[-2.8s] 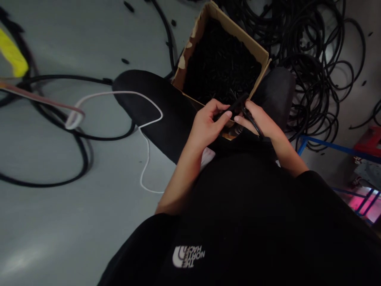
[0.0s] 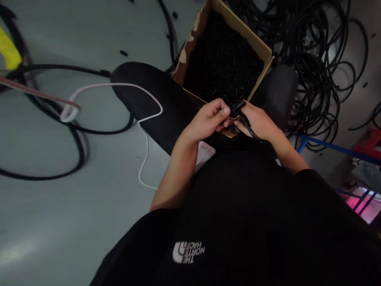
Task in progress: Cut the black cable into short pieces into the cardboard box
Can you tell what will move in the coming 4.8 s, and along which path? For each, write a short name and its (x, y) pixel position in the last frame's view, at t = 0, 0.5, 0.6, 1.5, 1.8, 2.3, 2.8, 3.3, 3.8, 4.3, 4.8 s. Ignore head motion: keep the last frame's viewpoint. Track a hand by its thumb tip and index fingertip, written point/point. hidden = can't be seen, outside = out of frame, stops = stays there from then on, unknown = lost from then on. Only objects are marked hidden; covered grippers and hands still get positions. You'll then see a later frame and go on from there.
black-handled scissors: (243, 119) (243, 118) (243, 117) (247, 108) (240, 124) (236, 125) (249, 109) (242, 114) (243, 113) (243, 113) (252, 125)
black corrugated cable: (231, 110) (228, 113) (222, 116) (220, 113) (206, 104) (192, 86) (220, 96) (218, 107) (219, 108) (218, 106) (232, 113)
left hand: (237, 109)/(222, 113) (236, 105)/(225, 115) (234, 104)/(226, 115) (226, 95)/(226, 103) (197, 84)/(195, 91) (173, 66)/(197, 83) (220, 103)/(213, 105) (213, 107)/(212, 112) (214, 110)/(214, 113) (219, 110)/(214, 106) (242, 117)/(232, 115)
right hand: (236, 121)/(230, 114) (236, 119)/(230, 114) (236, 119)/(232, 116) (234, 111)/(233, 104) (229, 129)/(227, 123) (225, 131)/(227, 125) (232, 117)/(231, 108) (225, 120)/(226, 113) (228, 119)/(226, 113) (229, 119)/(228, 113) (239, 121)/(231, 114)

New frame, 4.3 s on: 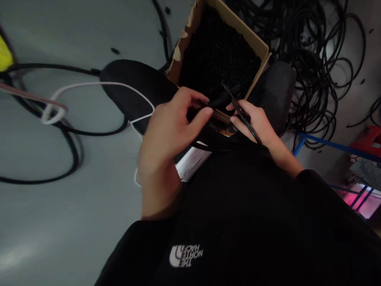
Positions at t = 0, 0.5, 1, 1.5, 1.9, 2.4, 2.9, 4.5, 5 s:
black-handled scissors: (240, 111) (250, 124) (247, 134) (228, 135) (226, 136) (244, 132) (249, 132) (244, 107) (244, 101)
black corrugated cable: (214, 104) (228, 112) (228, 128) (212, 138) (215, 141) (224, 136) (232, 132) (217, 98) (226, 101)
left hand: (215, 109)/(210, 104) (238, 115)/(228, 113) (241, 150)/(236, 126) (225, 176)/(221, 129) (226, 161)/(217, 129) unknown
right hand: (225, 118)/(224, 111) (236, 120)/(228, 112) (243, 123)/(225, 113) (234, 121)/(214, 117) (230, 116)/(207, 114) (242, 126)/(223, 113) (238, 132)/(228, 118) (225, 114)/(223, 102) (219, 105)/(222, 90)

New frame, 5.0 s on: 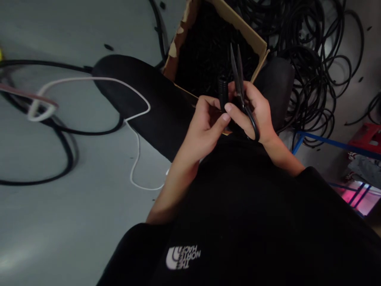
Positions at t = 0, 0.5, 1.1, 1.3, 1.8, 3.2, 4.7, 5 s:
black-handled scissors: (242, 97) (246, 118) (247, 119) (246, 119) (245, 128) (240, 122) stops
black corrugated cable: (224, 97) (208, 86) (230, 113) (230, 114) (231, 120) (224, 119) (198, 91) (196, 88)
left hand: (226, 117)/(221, 111) (208, 100)/(211, 91) (228, 120)/(236, 112) (235, 120)/(235, 111) (234, 124)/(237, 120) (236, 124)/(231, 121) (197, 91)/(193, 80) (187, 83)/(190, 71)
right hand: (216, 101)/(219, 86) (228, 132)/(223, 113) (227, 131)/(223, 117) (234, 127)/(227, 120) (236, 124)/(221, 115) (234, 123)/(230, 120) (227, 127)/(222, 114) (230, 125)/(227, 108)

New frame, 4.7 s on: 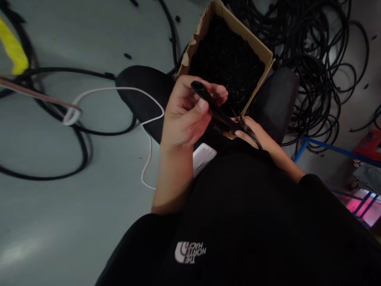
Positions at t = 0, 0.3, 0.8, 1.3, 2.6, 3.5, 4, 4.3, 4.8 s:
black-handled scissors: (243, 126) (245, 125) (245, 126) (244, 113) (244, 114) (242, 113) (241, 116) stops
black corrugated cable: (210, 102) (207, 98) (197, 87) hidden hidden (225, 108) (227, 112) (230, 119) (226, 115)
left hand: (209, 102)/(205, 91) (201, 96)/(203, 83) (184, 77)/(193, 80) unknown
right hand: (233, 132)/(229, 119) (236, 130)/(233, 114) (233, 131)/(235, 129) (229, 118)/(227, 107) (231, 116)/(240, 117) (228, 117)/(233, 116) (234, 118)/(238, 120) (230, 124)/(237, 124) (233, 121)/(236, 120)

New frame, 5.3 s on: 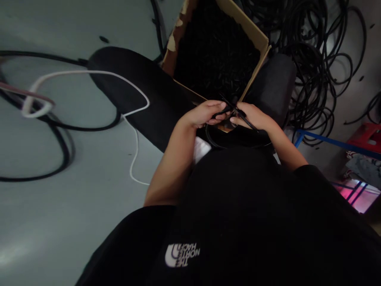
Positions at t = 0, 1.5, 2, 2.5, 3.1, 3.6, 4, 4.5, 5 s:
black-handled scissors: (239, 113) (211, 111) (213, 107) (231, 111) (250, 109) (246, 112) (244, 112) (242, 110) (241, 109)
black corrugated cable: (220, 113) (166, 89) (167, 93) (180, 90) (189, 88) (191, 68) (224, 97) stops
left hand: (234, 104)/(225, 113) (183, 89)/(196, 98) (183, 94)/(182, 92) unknown
right hand: (226, 121)/(229, 115) (261, 105)/(233, 81) (232, 121)/(225, 95) (219, 116)/(225, 104) (236, 121)/(238, 102) (236, 121)/(234, 115) (230, 118)/(230, 110) (226, 114)/(226, 110) (220, 108)/(232, 110)

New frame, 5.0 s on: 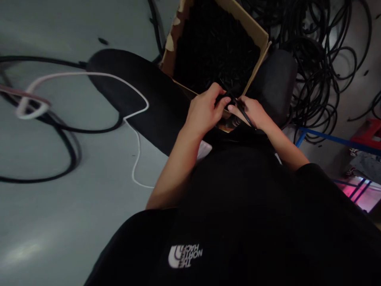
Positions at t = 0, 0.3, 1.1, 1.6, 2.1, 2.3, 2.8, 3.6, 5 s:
black-handled scissors: (242, 108) (235, 100) (242, 107) (241, 107) (243, 108) (241, 107) (236, 103) (242, 121) (233, 96)
black corrugated cable: (225, 96) (216, 91) (213, 95) (222, 96) (224, 101) (224, 102) (211, 94) (155, 77) (219, 88)
left hand: (231, 98)/(224, 96) (231, 88)/(221, 87) (214, 84)/(215, 84) (229, 93)/(219, 97) (231, 101)/(225, 101) (233, 102)/(227, 101) (225, 86)/(219, 91) (110, 47)/(123, 38) (219, 92)/(218, 89)
right hand: (221, 107)/(233, 109) (230, 106)/(234, 108) (230, 117)/(229, 106) (225, 114)/(234, 109) (222, 113)/(239, 114) (224, 111)/(236, 111) (231, 109)/(234, 109) (232, 130)/(233, 127) (219, 98)/(229, 105)

